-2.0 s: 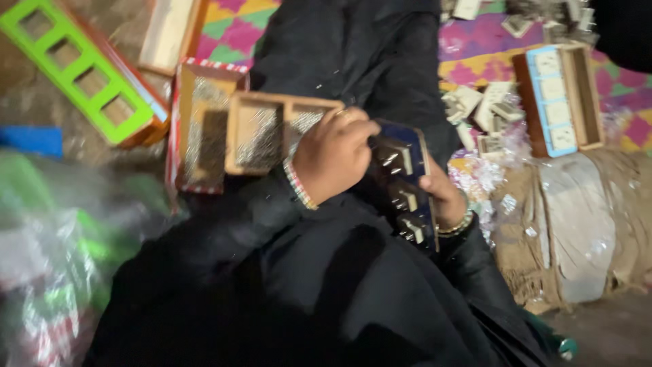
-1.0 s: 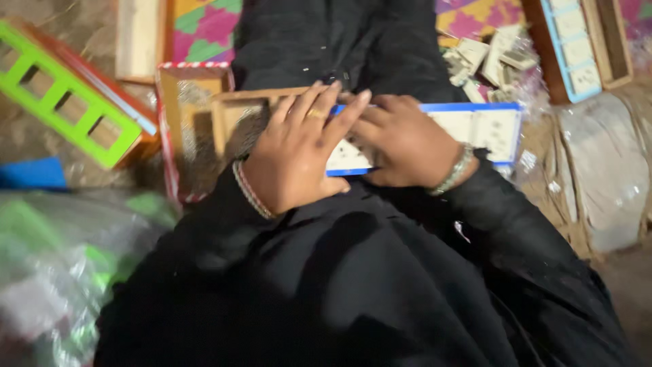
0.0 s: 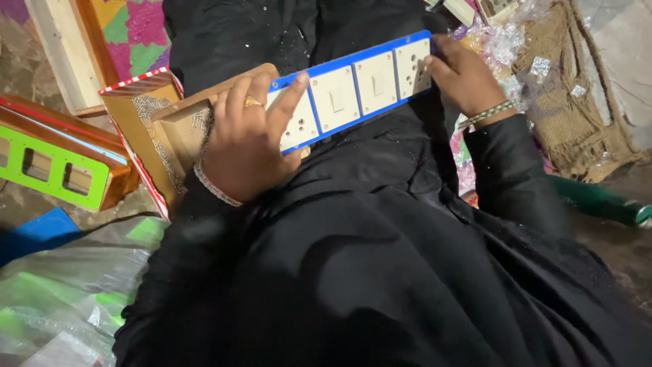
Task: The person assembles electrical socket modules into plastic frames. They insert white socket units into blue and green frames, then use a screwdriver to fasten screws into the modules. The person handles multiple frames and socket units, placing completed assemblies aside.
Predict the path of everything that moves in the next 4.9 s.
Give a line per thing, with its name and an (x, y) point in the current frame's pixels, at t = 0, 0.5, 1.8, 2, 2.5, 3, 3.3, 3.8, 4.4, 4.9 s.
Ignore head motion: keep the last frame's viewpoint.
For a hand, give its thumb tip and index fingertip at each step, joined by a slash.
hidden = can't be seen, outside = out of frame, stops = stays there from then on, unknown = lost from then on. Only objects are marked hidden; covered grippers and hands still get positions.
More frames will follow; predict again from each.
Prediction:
blue switchboard plate with white sockets and switches: (348, 94) (373, 67) (363, 91) (360, 93) (360, 92) (363, 87) (391, 75) (370, 102) (358, 118) (365, 121)
left hand: (299, 147)/(304, 73) (258, 125)/(272, 78) (256, 120)/(298, 141) (255, 117)/(294, 140) (256, 120)/(305, 143) (251, 116)/(303, 143) (290, 164)/(301, 111) (290, 174)/(278, 103) (308, 161)/(326, 114) (214, 131)/(205, 118)
right hand: (426, 59)/(434, 33) (482, 22)/(469, 4) (483, 12)/(465, 21) (476, 28)/(459, 18) (479, 8)/(462, 12) (488, 17)/(467, 17) (533, 11)/(498, 7) (537, 50)/outside (344, 157)/(315, 92) (351, 156)/(337, 91)

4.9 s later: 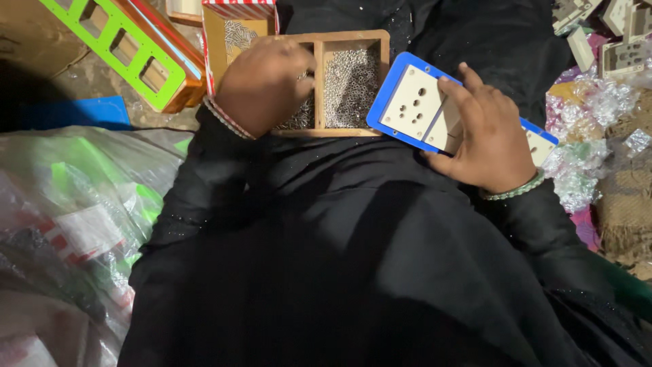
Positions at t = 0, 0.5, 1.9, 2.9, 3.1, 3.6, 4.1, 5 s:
blue switchboard plate with white sockets and switches: (461, 120) (458, 118) (454, 133) (464, 137) (466, 142) (466, 144) (463, 122) (465, 124)
left hand: (310, 80)/(309, 64) (298, 102)/(299, 91) (261, 89)/(259, 91) (404, 109)/(401, 106) (420, 103)/(416, 95) (417, 125)/(426, 102) (233, 45)/(222, 48) (249, 103)/(247, 105)
right hand: (428, 151)/(447, 80) (423, 149)/(435, 80) (417, 167)/(436, 93) (417, 173)/(426, 95) (417, 173)/(427, 96) (413, 172)/(427, 95) (420, 162)/(454, 75) (425, 160)/(449, 81)

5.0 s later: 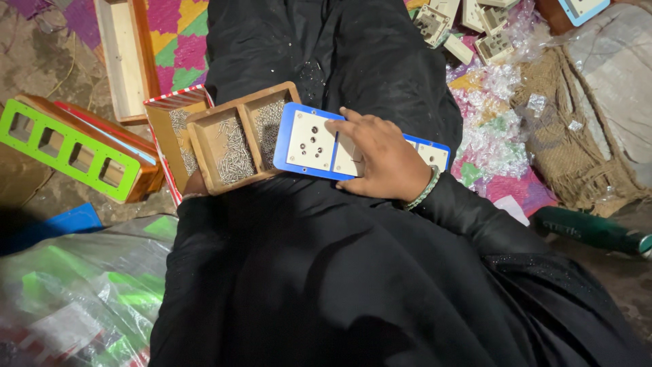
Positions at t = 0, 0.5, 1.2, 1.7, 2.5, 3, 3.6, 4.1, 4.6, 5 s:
blue switchboard plate with white sockets and switches: (361, 149) (356, 151) (388, 156) (391, 157) (371, 145) (370, 143) (374, 143) (376, 144) (473, 72) (482, 72)
left hand: (210, 181)/(209, 183) (136, 143)/(136, 149) (335, 179)/(334, 171) (335, 186)/(340, 169) (290, 141)/(291, 113) (286, 137)/(290, 112) (288, 137)/(291, 114) (289, 138)/(292, 115) (297, 161)/(295, 130) (284, 171)/(277, 147)
right hand: (345, 187)/(331, 122) (342, 190)/(334, 125) (355, 193)/(343, 125) (356, 186)/(348, 124) (346, 183)/(350, 120) (354, 187)/(346, 142) (357, 188)/(342, 158) (361, 186)/(343, 160) (466, 37)/outside (542, 32)/(491, 16)

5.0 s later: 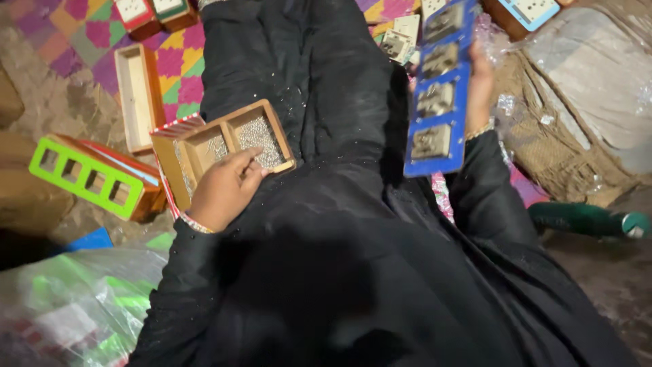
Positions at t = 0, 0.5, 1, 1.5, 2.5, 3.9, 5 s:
blue switchboard plate with white sockets and switches: (439, 82) (359, 134) (358, 138) (366, 132) (359, 136) stops
left hand: (264, 170)/(260, 151) (219, 158)/(221, 150) (224, 166)/(220, 160) (229, 150)/(219, 145) (262, 157)/(263, 150) (320, 99)/(319, 96) (321, 98)/(317, 89)
right hand: (480, 42)/(440, 36) (366, 97)/(329, 104) (370, 103)/(324, 120) (376, 96)/(332, 106) (364, 100)/(322, 117) (359, 102)/(319, 114) (358, 106)/(327, 122)

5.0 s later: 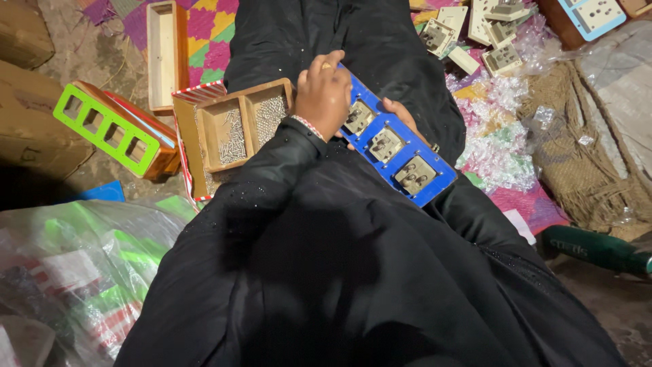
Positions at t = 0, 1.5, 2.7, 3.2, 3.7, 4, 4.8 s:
left hand: (348, 86)/(345, 77) (341, 96)/(348, 87) (240, 141)/(240, 140) (282, 128)/(282, 131) (289, 116)/(286, 113) (329, 111)/(326, 105) (342, 121)/(336, 113)
right hand: (386, 99)/(351, 111) (388, 102)/(352, 115) (394, 96)/(346, 113) (392, 96)/(341, 113) (392, 95)/(346, 102) (397, 96)/(349, 107) (402, 93)/(356, 109)

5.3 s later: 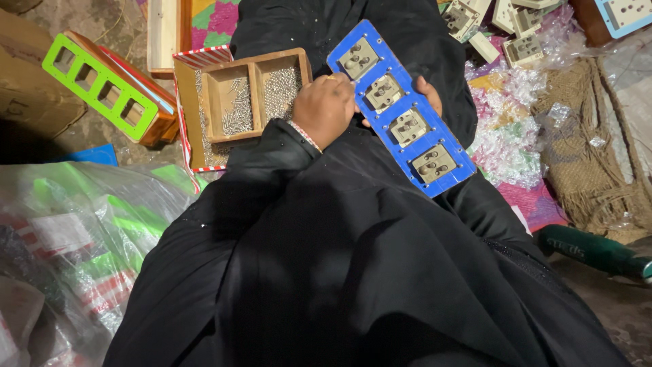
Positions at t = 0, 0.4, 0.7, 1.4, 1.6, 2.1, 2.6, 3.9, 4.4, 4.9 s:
left hand: (354, 95)/(352, 88) (354, 98)/(357, 82) (355, 87)/(350, 86) (355, 85)/(348, 83) (347, 84)/(348, 77) (346, 84)/(351, 77) (345, 83)/(340, 76) (354, 88)/(351, 84) (357, 91)/(355, 87) (357, 83)/(350, 85)

